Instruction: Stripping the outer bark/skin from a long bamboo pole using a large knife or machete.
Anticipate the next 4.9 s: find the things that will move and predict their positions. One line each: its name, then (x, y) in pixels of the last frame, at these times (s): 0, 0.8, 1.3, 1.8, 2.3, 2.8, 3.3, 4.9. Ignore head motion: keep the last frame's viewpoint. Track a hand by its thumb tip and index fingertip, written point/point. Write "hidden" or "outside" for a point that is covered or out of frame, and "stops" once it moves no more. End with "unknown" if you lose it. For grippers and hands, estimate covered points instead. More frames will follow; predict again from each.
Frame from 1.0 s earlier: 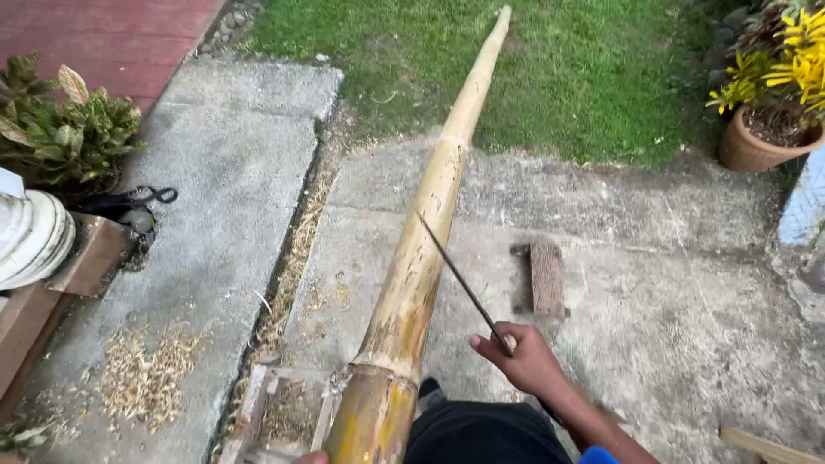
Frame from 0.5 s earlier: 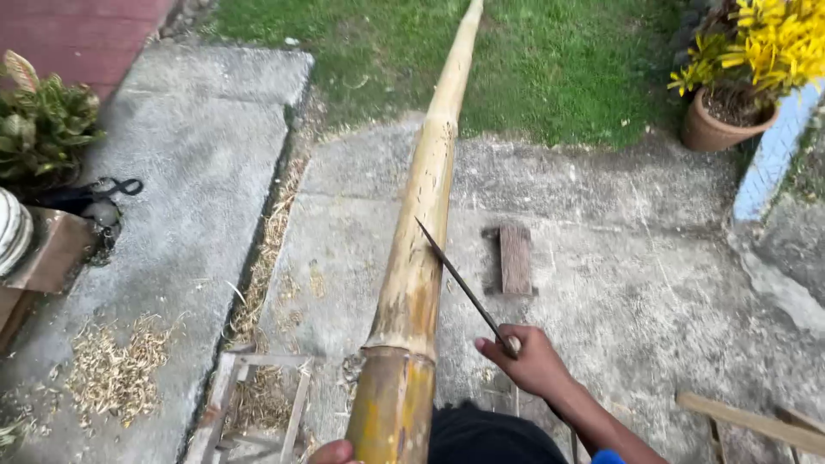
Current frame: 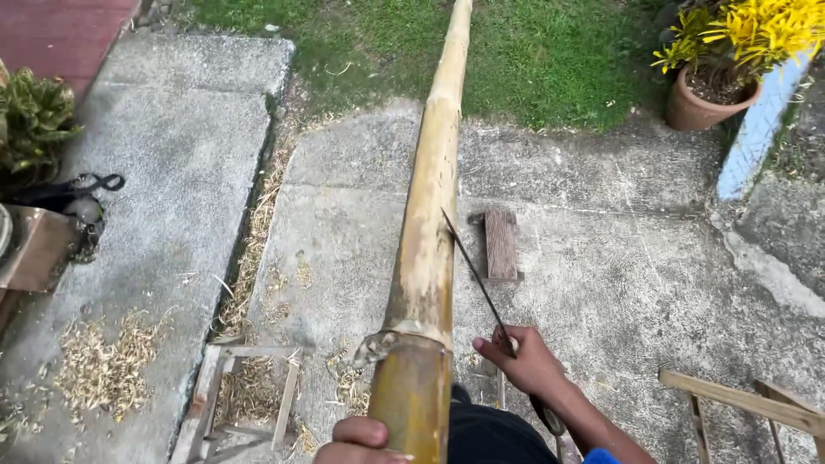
long bamboo pole: (428, 226) (421, 218) (410, 219) (417, 230) (417, 217) (410, 227) (409, 217) (403, 217)
machete with long dark blade: (485, 294) (470, 299) (452, 263) (458, 238) (444, 304) (437, 298) (456, 275) (442, 273)
left hand: outside (396, 457)/(385, 454) (387, 444)/(379, 447) (383, 443)/(387, 435) (395, 428)/(391, 429) (380, 430)/(380, 437) (389, 429)/(383, 438) (348, 396)/(342, 392)
right hand: (475, 343)/(501, 362) (473, 351)/(489, 359) (480, 301)/(479, 302) (470, 288)/(473, 293) (470, 307)/(470, 313) (465, 335)/(470, 340) (472, 321)/(476, 328) (453, 311)/(453, 316)

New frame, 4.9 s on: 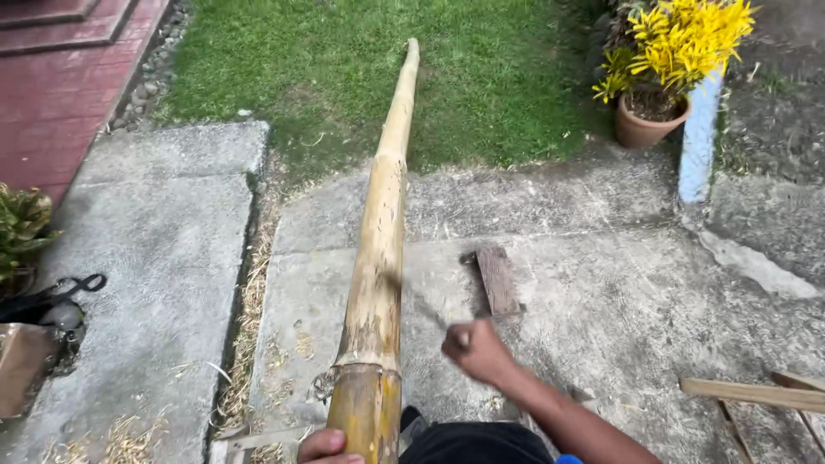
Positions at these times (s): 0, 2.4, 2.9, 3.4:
machete with long dark blade: (425, 309) (432, 273) (407, 309) (400, 320)
left hand: (350, 451)/(344, 448) (350, 442)/(338, 431) unknown

